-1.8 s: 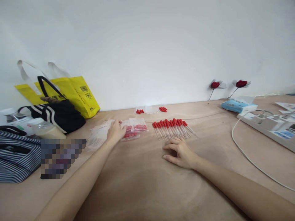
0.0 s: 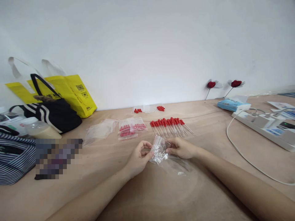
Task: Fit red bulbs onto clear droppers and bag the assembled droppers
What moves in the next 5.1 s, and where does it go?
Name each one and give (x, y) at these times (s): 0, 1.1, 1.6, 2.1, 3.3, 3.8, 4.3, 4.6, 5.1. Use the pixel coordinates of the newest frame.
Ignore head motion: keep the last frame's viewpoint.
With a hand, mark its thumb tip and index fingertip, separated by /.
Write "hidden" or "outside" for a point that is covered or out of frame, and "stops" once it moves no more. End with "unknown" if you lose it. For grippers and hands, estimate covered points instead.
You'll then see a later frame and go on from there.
clear zip bag: (168, 157) (169, 157) (169, 153) (168, 150) (167, 152) stops
clear dropper with red bulb: (154, 129) (154, 129) (154, 129) (154, 128) (163, 153) stops
clear dropper with red bulb: hidden hidden hidden hidden (154, 129) (154, 130) (150, 127) (136, 146) (146, 152)
left hand: (157, 153)/(152, 148) (165, 164)/(159, 168) (149, 127)/(153, 125) (150, 123)/(151, 124) (157, 155)/(154, 150) (153, 121)/(152, 120) (147, 114)/(147, 114) (127, 135)/(127, 135) (138, 148)/(136, 146)
right hand: (166, 153)/(162, 150) (161, 180)/(155, 143) (161, 171)/(157, 141) (160, 169)/(156, 141) (159, 171)/(154, 143) stops

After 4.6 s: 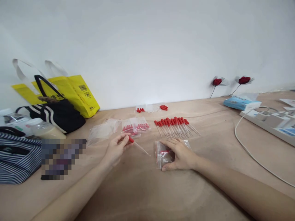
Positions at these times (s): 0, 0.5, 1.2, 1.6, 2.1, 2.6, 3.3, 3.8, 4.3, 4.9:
clear dropper with red bulb: (139, 147) (150, 153) (169, 156) hidden hidden hidden hidden hidden hidden hidden
clear dropper with red bulb: (158, 128) (158, 128) (158, 128) (160, 128) (147, 131) (144, 143) (165, 151) hidden hidden hidden
clear dropper with red bulb: hidden hidden hidden hidden (162, 129) (162, 129) (162, 129) (162, 129) (163, 129) (138, 149)
left hand: (131, 135)/(130, 135) (142, 148)/(140, 146) (155, 150)/(154, 148) (160, 118)/(157, 117) (143, 117)/(144, 118) (135, 136)/(135, 136) (156, 152)/(153, 150) (152, 140)/(151, 139) (163, 121)/(161, 125) (129, 136)/(128, 135)
right hand: (164, 173)/(159, 142) (163, 173)/(159, 142) (164, 173)/(159, 142) (163, 170)/(158, 141) (164, 173)/(159, 142) (163, 171)/(159, 142) (160, 173)/(155, 147) stops

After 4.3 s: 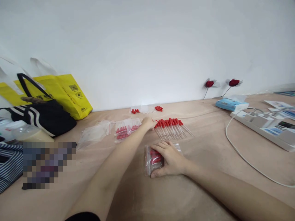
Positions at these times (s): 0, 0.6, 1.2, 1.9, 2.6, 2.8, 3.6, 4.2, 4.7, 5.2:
clear dropper with red bulb: (158, 131) (131, 153) (145, 167) (159, 164) hidden hidden hidden hidden hidden hidden
clear dropper with red bulb: hidden (157, 132) (157, 132) (157, 132) (158, 131) (155, 134) (131, 161) (139, 171) (152, 170) (157, 168)
left hand: (158, 123)/(155, 127) (122, 139)/(122, 138) (136, 171)/(135, 165) (150, 165)/(146, 164) (158, 118)/(156, 117) unknown

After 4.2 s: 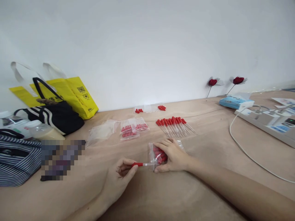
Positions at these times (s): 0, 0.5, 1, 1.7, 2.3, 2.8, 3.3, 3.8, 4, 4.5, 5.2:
clear zip bag: (165, 155) (164, 156) (165, 156) (153, 156) (152, 154) (154, 151) (153, 152) (153, 152) stops
clear dropper with red bulb: (145, 165) (157, 165) (161, 163) hidden hidden hidden hidden hidden hidden hidden hidden
left hand: (138, 168)/(134, 167) (148, 167)/(149, 167) (153, 160)/(151, 156) (141, 154)/(137, 157) (145, 158)/(141, 165) (143, 155)/(141, 156) (138, 153)/(140, 156) (139, 159)/(138, 160) (141, 160)/(139, 162) (141, 158)/(139, 160) (140, 148)/(136, 153)
right hand: (156, 175)/(152, 146) (155, 176)/(152, 147) (154, 176)/(151, 145) (167, 161)/(163, 144) (163, 161)/(159, 145) (163, 162)/(160, 147) (162, 162)/(161, 147) (162, 163)/(161, 146) stops

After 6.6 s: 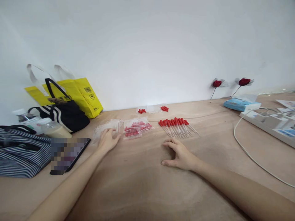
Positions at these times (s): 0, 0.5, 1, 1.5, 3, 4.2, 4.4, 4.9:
clear zip bag: (108, 128) (108, 127) (144, 152) (146, 154) (153, 153) (154, 153) (159, 154) (160, 154)
clear dropper with red bulb: hidden hidden hidden hidden (183, 124) (157, 155) (161, 156) (160, 156)
left hand: (122, 135)/(118, 132) (110, 130)/(111, 131) (147, 163)/(149, 165) (155, 169)/(155, 159) (155, 166)/(156, 147) (156, 165)/(156, 145) (163, 167)/(162, 145) (151, 169)/(155, 157)
right hand: (164, 165)/(162, 147) (164, 166)/(162, 149) (166, 164)/(160, 148) (170, 180)/(156, 160) (175, 117)/(176, 119) (166, 153)/(169, 150) (169, 155)/(173, 149) (176, 142)/(177, 139)

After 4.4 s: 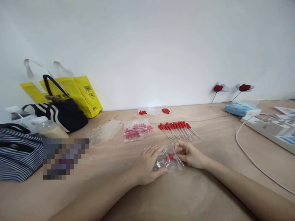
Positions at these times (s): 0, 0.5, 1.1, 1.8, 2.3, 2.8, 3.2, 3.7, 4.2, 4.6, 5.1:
clear dropper with red bulb: hidden (193, 130) (194, 130) (191, 141) (175, 153) (166, 160) hidden hidden hidden hidden hidden
clear dropper with red bulb: hidden hidden hidden hidden hidden hidden hidden (195, 131) (199, 128) (186, 149) (169, 162)
left hand: (166, 171)/(164, 148) (154, 174)/(158, 160) (154, 175)/(157, 161) (154, 175)/(158, 160) (154, 174)/(157, 156) (154, 174)/(158, 156) (154, 174)/(157, 157) (155, 174)/(158, 159) (154, 174)/(158, 158) (154, 174)/(157, 157) (155, 173)/(156, 155)
right hand: (172, 159)/(177, 153) (179, 146)/(180, 143) (190, 131)/(192, 130) (189, 136)/(195, 128) (180, 149)/(180, 146) (173, 162)/(174, 161) (188, 134)/(188, 134) (193, 132)/(192, 131) (195, 127)/(195, 124) (188, 141)/(189, 139) (179, 162)/(175, 166)

